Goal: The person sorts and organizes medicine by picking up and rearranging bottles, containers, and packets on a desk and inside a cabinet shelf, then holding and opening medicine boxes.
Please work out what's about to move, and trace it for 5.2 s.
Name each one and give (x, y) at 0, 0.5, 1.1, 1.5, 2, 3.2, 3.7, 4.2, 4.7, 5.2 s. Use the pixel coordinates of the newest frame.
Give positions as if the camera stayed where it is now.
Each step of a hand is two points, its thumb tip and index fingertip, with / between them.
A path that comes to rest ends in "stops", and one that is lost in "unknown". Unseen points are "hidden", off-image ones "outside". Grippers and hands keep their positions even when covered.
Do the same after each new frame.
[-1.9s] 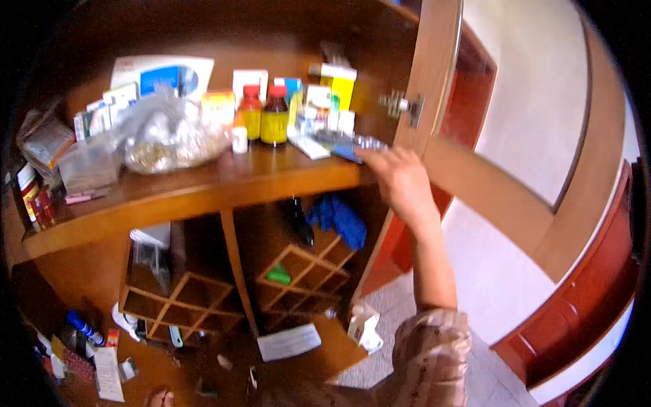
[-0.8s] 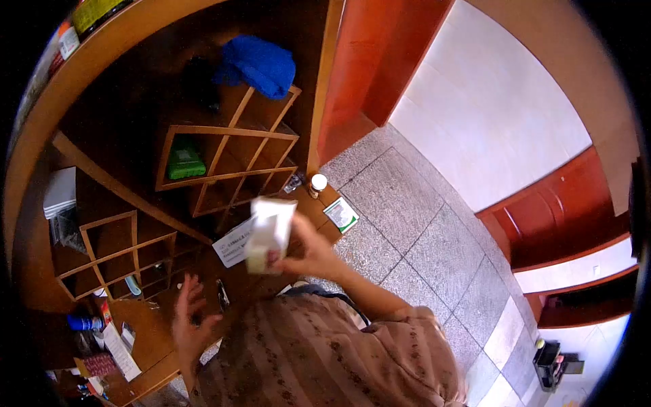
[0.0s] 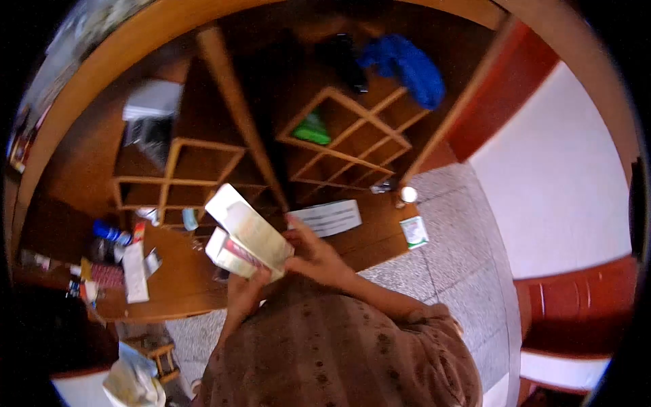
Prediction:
cream and maroon medicine box: (247, 239) (220, 252) (166, 304) (160, 343) (187, 338) (190, 357) (206, 384) outside outside outside
left hand: (270, 268)/(265, 249) (230, 271)/(245, 243) (161, 318)/(180, 282) (167, 359)/(170, 319) (211, 333)/(196, 321) (190, 354)/(186, 347) unknown
right hand: (284, 263)/(286, 221) (258, 267)/(254, 236) (191, 308)/(169, 287) (185, 332)/(165, 321) (202, 314)/(196, 308) (218, 351)/(188, 330) unknown

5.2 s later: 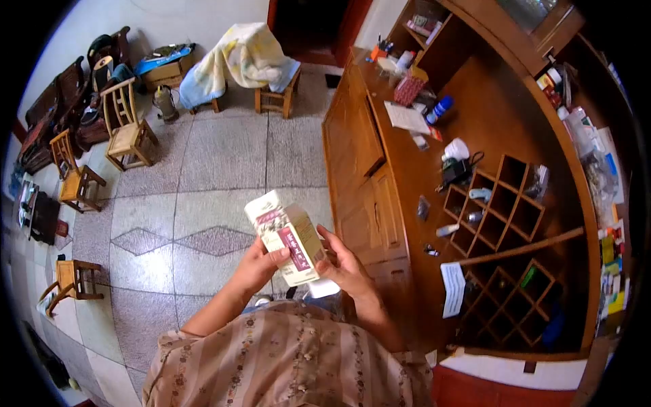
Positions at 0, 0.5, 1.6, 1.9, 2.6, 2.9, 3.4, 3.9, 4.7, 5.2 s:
cream and maroon medicine box: (290, 242) (199, 305) outside outside hidden hidden hidden hidden hidden hidden
left hand: (288, 249)/(286, 225) (199, 303)/(202, 288) outside unknown
right hand: (321, 265)/(324, 226) (232, 355)/(231, 344) outside outside unknown

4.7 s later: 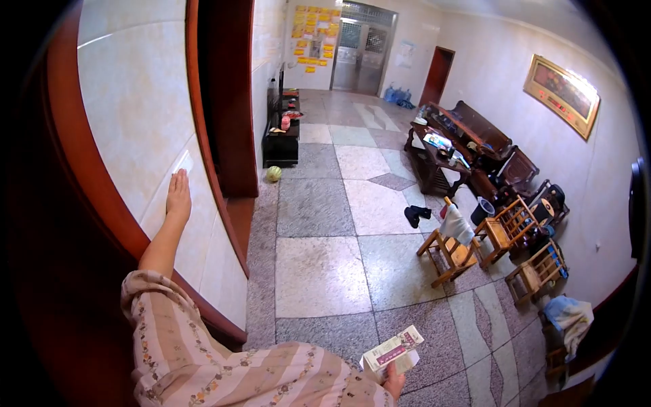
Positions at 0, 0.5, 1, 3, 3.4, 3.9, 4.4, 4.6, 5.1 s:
cream and maroon medicine box: (393, 353) (391, 352) (390, 349) hidden hidden hidden (385, 348) (381, 344) (379, 346)
left hand: (184, 194)/(184, 175) (184, 193)/(185, 176) (184, 194)/(185, 176) (186, 190)/(185, 175) (191, 190)/(188, 167) (192, 192)/(192, 165) (197, 177)/(196, 158) (195, 184)/(193, 156) (198, 183)/(194, 152)

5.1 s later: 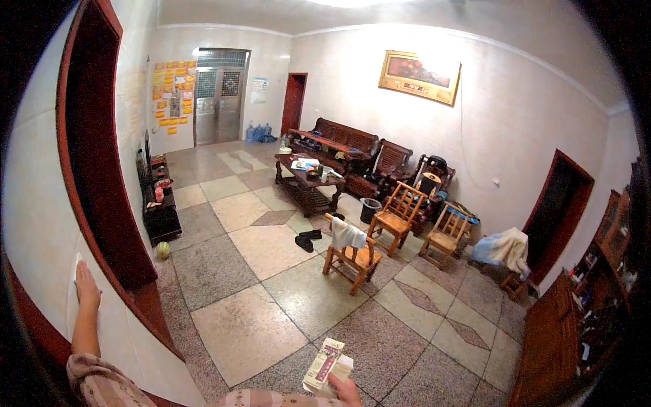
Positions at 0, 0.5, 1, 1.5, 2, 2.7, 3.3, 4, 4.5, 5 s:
cream and maroon medicine box: (328, 367) (331, 347) (341, 351) (357, 351) (365, 350) (375, 358) (388, 359) (457, 343) (478, 321) (476, 345)
green and white medicine packet: hidden hidden hidden (549, 395) (549, 395) (549, 395) (549, 395) (549, 395) (549, 395) outside
left hand: (100, 293)/(86, 263) (267, 365)/(265, 350) (324, 365)/(329, 364) (348, 354)/(356, 359) (358, 354)/(362, 360) (368, 361)/(369, 365) (378, 360)/(383, 364) (449, 344)/(452, 348) (473, 322)/(477, 322) (474, 342)/(477, 343)
right hand: (329, 376)/(326, 373) (331, 356)/(331, 354) (334, 359)/(339, 356) (354, 385)/(362, 380) (352, 363)/(361, 362) (362, 366)/(368, 367) (377, 366)/(380, 363) (456, 352)/(459, 347) (471, 341)/(473, 338) outside

